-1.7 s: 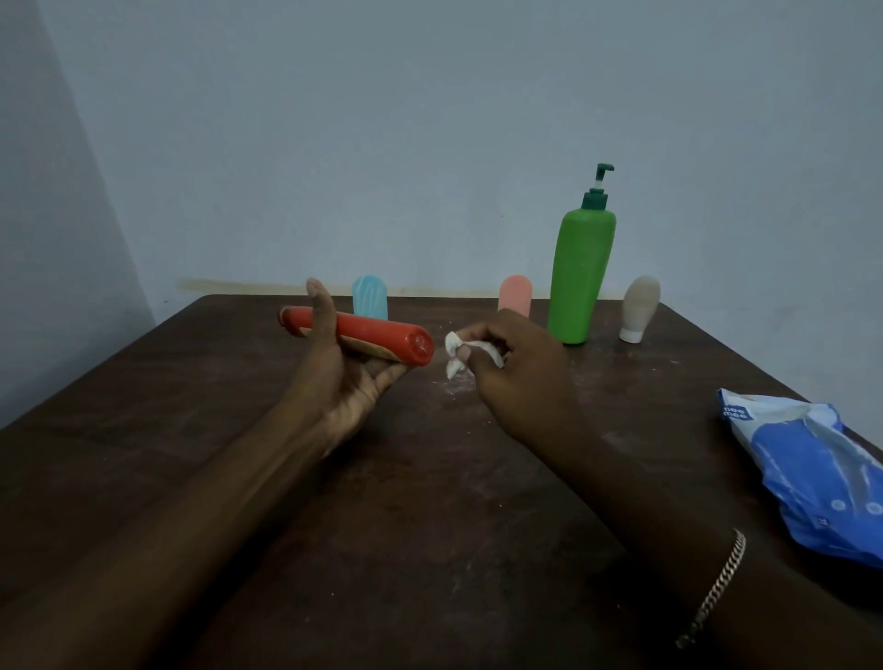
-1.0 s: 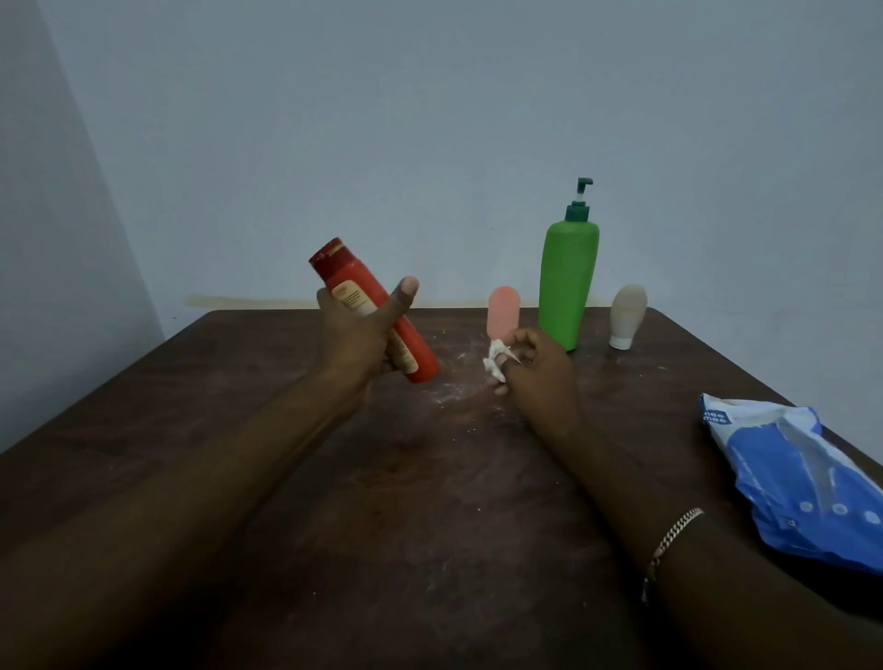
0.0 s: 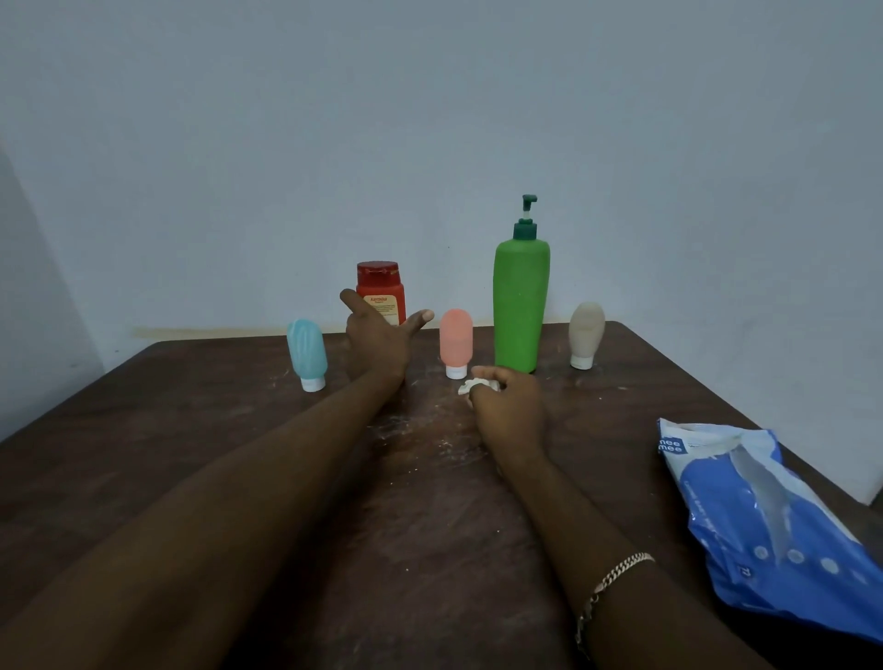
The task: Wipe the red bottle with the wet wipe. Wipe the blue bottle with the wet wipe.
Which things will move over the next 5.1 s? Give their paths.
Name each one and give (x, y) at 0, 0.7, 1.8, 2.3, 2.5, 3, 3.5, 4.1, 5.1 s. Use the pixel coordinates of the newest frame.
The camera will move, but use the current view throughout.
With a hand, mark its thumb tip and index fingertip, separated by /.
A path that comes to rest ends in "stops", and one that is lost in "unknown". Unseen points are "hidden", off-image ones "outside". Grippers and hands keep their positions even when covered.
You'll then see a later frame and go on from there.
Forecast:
small blue squeeze bottle: (308, 354) (308, 354) (306, 350) (333, 406) (358, 419) (351, 429) (348, 431) (346, 443) (348, 444)
crumpled white wet wipe: (476, 385) (473, 388) (465, 396) (410, 401) (414, 406) (367, 452) (363, 450) (370, 443) (381, 434)
left hand: (427, 307)/(355, 294) (413, 334)/(350, 320) (324, 380)/(286, 368) (327, 441)/(313, 421) (346, 456)/(331, 428) (353, 460)/(334, 445) (352, 463)/(331, 447) (353, 467)/(337, 444) (350, 463)/(344, 431)
right hand: (473, 389)/(470, 368) (467, 394)/(467, 371) (466, 391)/(461, 379) (407, 409)/(409, 380) (406, 411)/(408, 385) (357, 449)/(354, 427) (355, 448)/(347, 427) (359, 439)/(353, 416) (363, 427)/(359, 410)

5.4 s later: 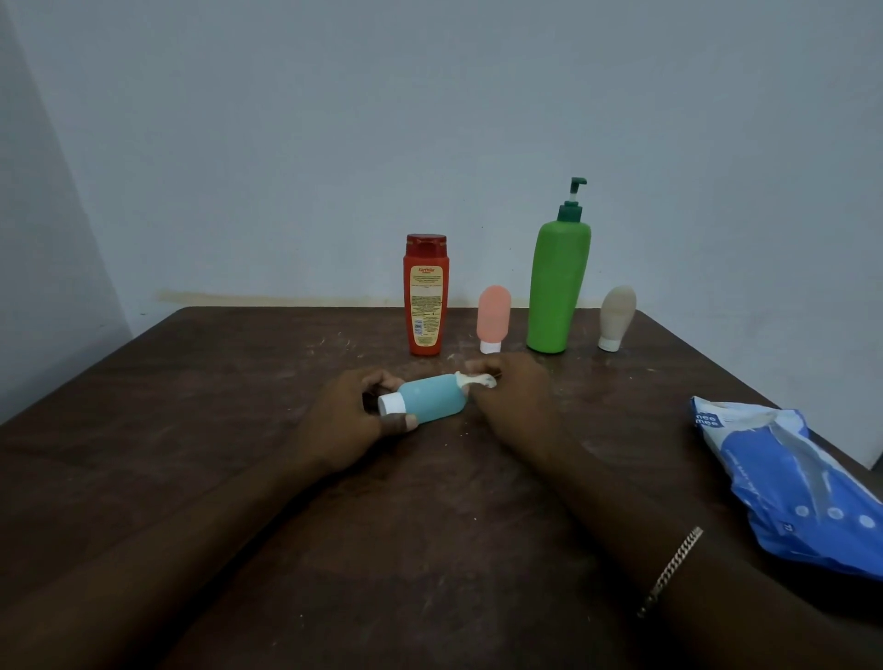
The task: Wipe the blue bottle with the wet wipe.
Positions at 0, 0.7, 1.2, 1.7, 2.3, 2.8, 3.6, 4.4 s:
small blue squeeze bottle: (426, 398) (395, 410) (393, 411) (428, 400) (438, 406) (430, 406) (418, 408) (437, 403)
crumpled white wet wipe: (477, 380) (419, 405) (411, 402) (475, 381) (488, 395) (476, 398) (437, 404) (485, 381)
right hand: (475, 379)/(468, 358) (405, 396)/(392, 375) (399, 403)/(393, 374) (465, 383)/(460, 371) (481, 395)/(475, 387) (470, 400)/(462, 383) (429, 405)/(422, 382) (482, 379)/(476, 368)

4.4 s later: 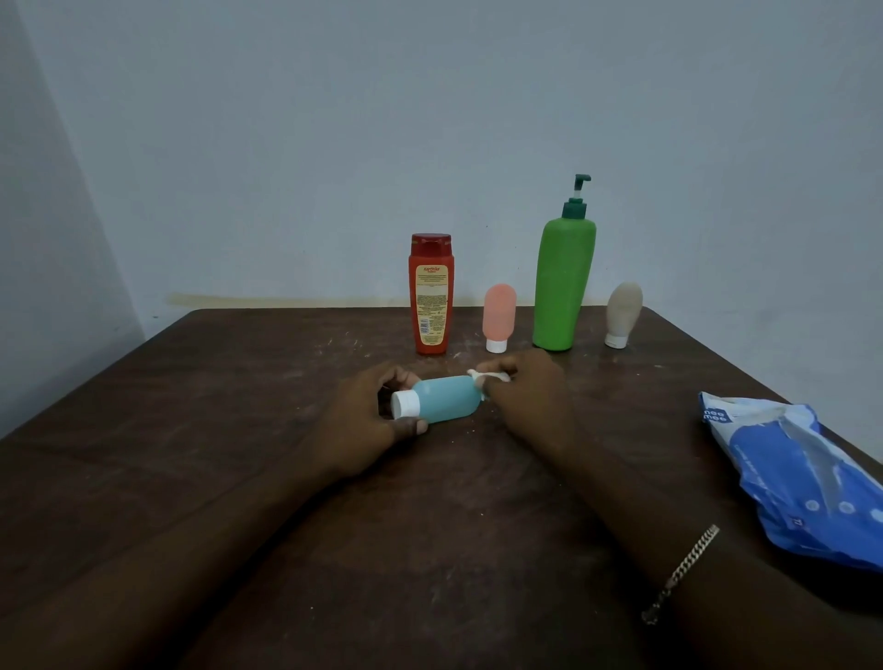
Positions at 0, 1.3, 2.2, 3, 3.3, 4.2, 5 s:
small blue squeeze bottle: (440, 399) (419, 401) (407, 377) (425, 333) (429, 326) (380, 392) (411, 408)
crumpled white wet wipe: (487, 377) (446, 389) (439, 371) (483, 332) (433, 371) (445, 349) (437, 378)
left hand: (425, 424)/(419, 386) (427, 417)/(423, 390) (424, 390)/(416, 369) (395, 352)/(400, 336) (399, 347)/(408, 343) (409, 361)/(398, 365) (417, 425)/(417, 377)
right hand: (484, 375)/(478, 365) (435, 388)/(432, 369) (427, 370)/(419, 343) (476, 334)/(476, 318) (425, 367)/(434, 361) (445, 357)/(442, 332) (422, 374)/(415, 371)

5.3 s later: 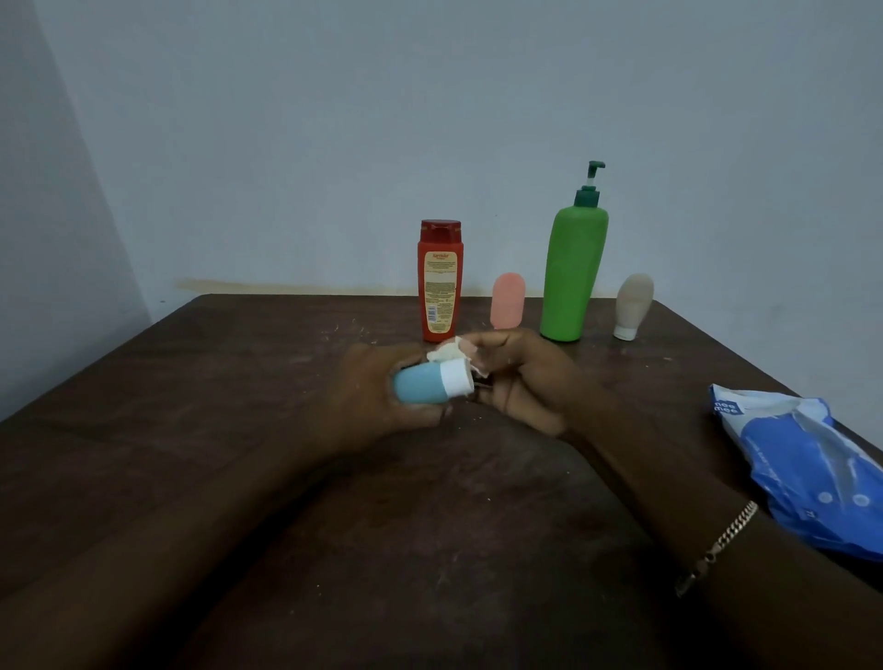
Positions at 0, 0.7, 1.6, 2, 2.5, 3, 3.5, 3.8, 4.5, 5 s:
small blue squeeze bottle: (425, 383) (381, 361) (392, 378) (399, 385) (401, 383) (403, 378) (401, 377) (394, 365) (377, 315) (379, 301)
crumpled white wet wipe: (453, 352) (428, 346) (442, 375) (445, 369) (446, 365) (450, 363) (452, 375) (458, 370) (476, 359) (478, 365)
left hand: (446, 410)/(441, 359) (415, 369)/(402, 359) (418, 409)/(412, 372) (424, 418)/(418, 380) (422, 416)/(418, 378) (426, 408)/(418, 374) (427, 404)/(418, 374) (427, 381)/(413, 357) (383, 319)/(370, 289) (378, 299)/(375, 270)
right hand: (467, 365)/(436, 352) (438, 343)/(427, 335) (446, 370)/(439, 361) (453, 369)/(447, 361) (455, 368)/(449, 359) (460, 364)/(458, 357) (451, 361)/(432, 336) (463, 364)/(447, 336) (478, 362)/(478, 349) (473, 365)/(476, 356)

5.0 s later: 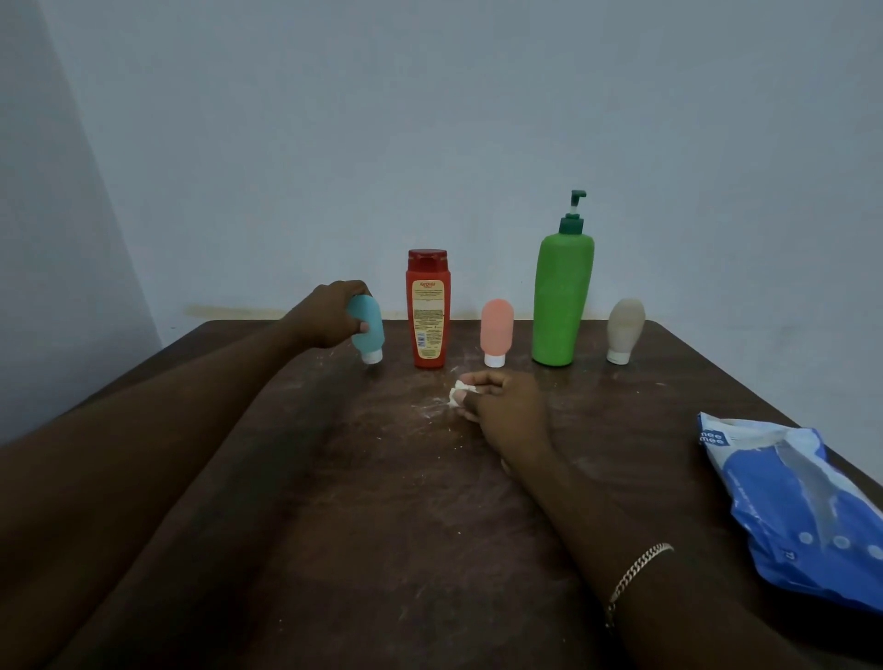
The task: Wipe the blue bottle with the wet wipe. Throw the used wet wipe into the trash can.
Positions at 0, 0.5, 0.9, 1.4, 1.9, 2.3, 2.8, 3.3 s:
crumpled white wet wipe: (461, 394) (461, 396) (471, 380) (532, 303) outside outside outside outside
left hand: (366, 327)/(364, 298) (366, 335)/(364, 301) (387, 325)/(364, 292) (537, 313)/(522, 291) outside unknown
right hand: (456, 394)/(459, 384) (450, 395)/(456, 385) (467, 385)/(470, 364) (528, 323)/(543, 298) outside unknown

